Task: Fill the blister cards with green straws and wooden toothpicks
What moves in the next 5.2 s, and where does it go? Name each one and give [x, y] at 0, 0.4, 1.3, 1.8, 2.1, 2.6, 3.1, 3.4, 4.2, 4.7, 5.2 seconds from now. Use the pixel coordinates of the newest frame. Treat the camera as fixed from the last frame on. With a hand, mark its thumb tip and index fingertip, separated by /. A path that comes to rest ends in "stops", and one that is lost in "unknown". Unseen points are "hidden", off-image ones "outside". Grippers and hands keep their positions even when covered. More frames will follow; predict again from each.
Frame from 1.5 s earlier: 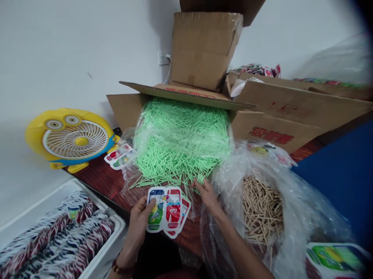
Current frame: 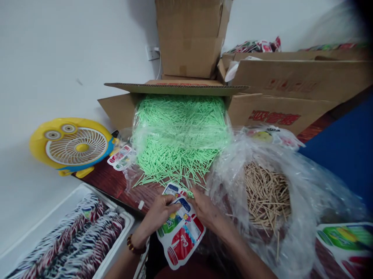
green and red soda-print pouch: [180, 232] [181, 233] [192, 234] [195, 226] [194, 222] [202, 207] [202, 205] [207, 210] [215, 214] [217, 222] [226, 228]
small bunch of green straws: [188, 193] [189, 195] [205, 195] [186, 200] hidden hidden hidden hidden hidden hidden hidden
left hand: [181, 206]/[175, 212] [183, 207]/[175, 214] [188, 206]/[182, 219] [190, 202]/[190, 204] [189, 199]/[191, 199] [193, 200]/[195, 197] [197, 202]/[198, 198] [202, 207]/[202, 203] [210, 209]/[210, 205] [223, 213]/[218, 203] [234, 220]/[229, 221]
right hand: [189, 198]/[187, 199] [187, 201]/[187, 202] [203, 190]/[200, 190] [198, 194]/[191, 187] [201, 200]/[193, 196] [204, 191]/[207, 201] [207, 195]/[205, 197] [210, 196]/[209, 198] [217, 198]/[219, 202] [224, 206]/[225, 208] [232, 210]/[234, 218]

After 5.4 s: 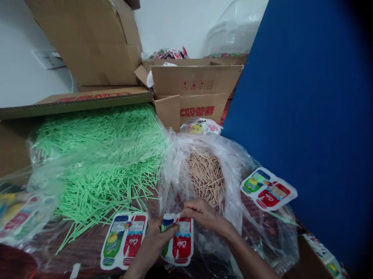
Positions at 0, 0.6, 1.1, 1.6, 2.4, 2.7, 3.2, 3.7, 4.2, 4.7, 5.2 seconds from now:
green and red soda-print pouch: [177, 239] [195, 229] [183, 226] [182, 231] [179, 232] [177, 233] [177, 235] [183, 237] [185, 239] [183, 230] [180, 219]
small bunch of wooden toothpicks: hidden hidden hidden [207, 183] [200, 188] [200, 186] [202, 191] [210, 187] [199, 199] [193, 199] [187, 209]
left hand: [180, 226]/[177, 232] [200, 220]/[206, 211] [187, 215]/[188, 208] [184, 220]/[183, 223] [182, 221]/[181, 223] [179, 222]/[178, 225] [180, 223]/[179, 226] [186, 225]/[186, 224] [188, 226]/[189, 220] [186, 220]/[187, 216] [181, 212]/[182, 212]
right hand: [183, 210]/[189, 219] [201, 191]/[200, 185] [205, 183]/[203, 183] [206, 180]/[202, 185] [196, 189]/[194, 191] [199, 185]/[199, 188] [201, 191]/[198, 191] [212, 182]/[210, 181] [199, 194]/[196, 193] [195, 199]/[190, 188] [187, 218]/[183, 205]

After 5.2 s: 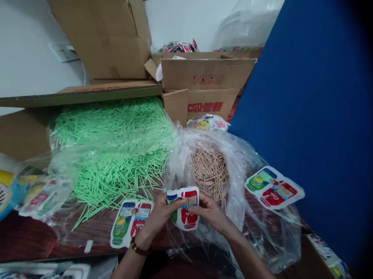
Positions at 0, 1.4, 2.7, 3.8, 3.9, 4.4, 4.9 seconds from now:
green and red soda-print pouch: [184, 208] [261, 190] [263, 186] stops
left hand: [186, 202]/[186, 201] [192, 200]/[192, 199] [120, 216]/[115, 210] [119, 221]/[118, 214] [118, 221]/[118, 215] stops
right hand: [191, 207]/[187, 196] [271, 195]/[269, 189] [243, 191]/[241, 186] [96, 194]/[98, 194] [93, 190]/[93, 191] [90, 189]/[89, 190] [86, 178]/[86, 183]

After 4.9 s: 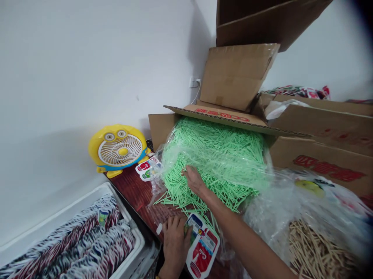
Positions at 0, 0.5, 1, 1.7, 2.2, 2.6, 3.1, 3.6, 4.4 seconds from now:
green and red soda-print pouch: [199, 245] [199, 245] [199, 245] [199, 245] [199, 245] [199, 245] [199, 245] [196, 242] [199, 261]
small bunch of green straws: hidden [222, 202] [227, 206] [226, 214] [230, 215] [229, 221] [221, 218] [228, 220] [242, 224]
left hand: [187, 226]/[189, 220] [189, 226]/[189, 220] [190, 225]/[189, 218] [190, 225]/[189, 219] [192, 224]/[190, 218] [193, 222]/[190, 216] [189, 221]/[188, 217] [190, 220]/[188, 220] [195, 231]/[192, 228]
right hand: [184, 172]/[182, 175] [222, 194]/[220, 195] [226, 201]/[224, 202] [222, 215]/[221, 216] [226, 216]/[224, 214] [225, 223]/[221, 219] [221, 221]/[220, 224] [209, 229]/[206, 229] [243, 218]/[239, 215]

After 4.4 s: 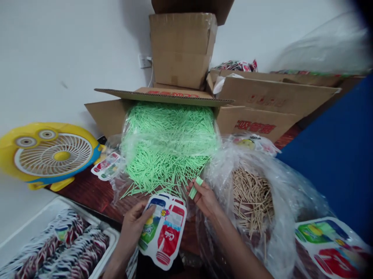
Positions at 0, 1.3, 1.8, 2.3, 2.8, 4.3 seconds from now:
green and red soda-print pouch: [163, 229] [198, 245] [199, 237] [199, 224] [189, 210] [193, 208]
small bunch of green straws: [196, 188] [208, 198] [200, 199] [190, 207] hidden hidden
left hand: [156, 208]/[155, 206] [188, 215]/[180, 229] [190, 212]/[189, 216] [187, 204]/[188, 207] [175, 199]/[177, 197] [187, 204]/[186, 197]
right hand: [195, 182]/[194, 181] [211, 191]/[205, 191] [203, 198]/[198, 195] [197, 193]/[195, 193] [189, 177]/[188, 179] [188, 191]/[188, 193]

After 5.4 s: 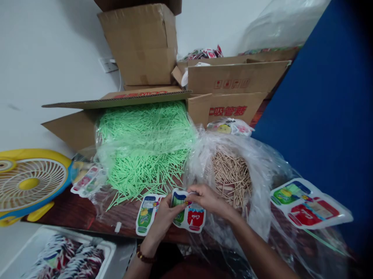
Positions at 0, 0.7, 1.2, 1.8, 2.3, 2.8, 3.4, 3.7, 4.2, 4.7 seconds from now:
green and red soda-print pouch: [188, 210] [196, 224] [199, 229] [197, 227] [195, 229] [194, 225] [195, 229] [194, 228] [193, 229] [197, 229]
small bunch of wooden toothpicks: hidden hidden hidden hidden [236, 178] [232, 176] [229, 182] [230, 181] [233, 179] [242, 178]
left hand: [187, 204]/[185, 197] [201, 219]/[200, 220] [202, 221]/[200, 227] [201, 218]/[197, 223] [199, 219]/[195, 224] [199, 216]/[195, 221] [199, 219]/[195, 222] [199, 218]/[194, 222] [198, 219]/[194, 221] [201, 219]/[198, 222]
right hand: [188, 198]/[189, 201] [200, 211]/[205, 218] [243, 192]/[234, 189] [240, 194]/[235, 192] [237, 181]/[236, 184] [232, 177]/[229, 176] [227, 182]/[224, 183] [229, 180]/[225, 183] [233, 180]/[230, 180] [243, 174]/[237, 174]

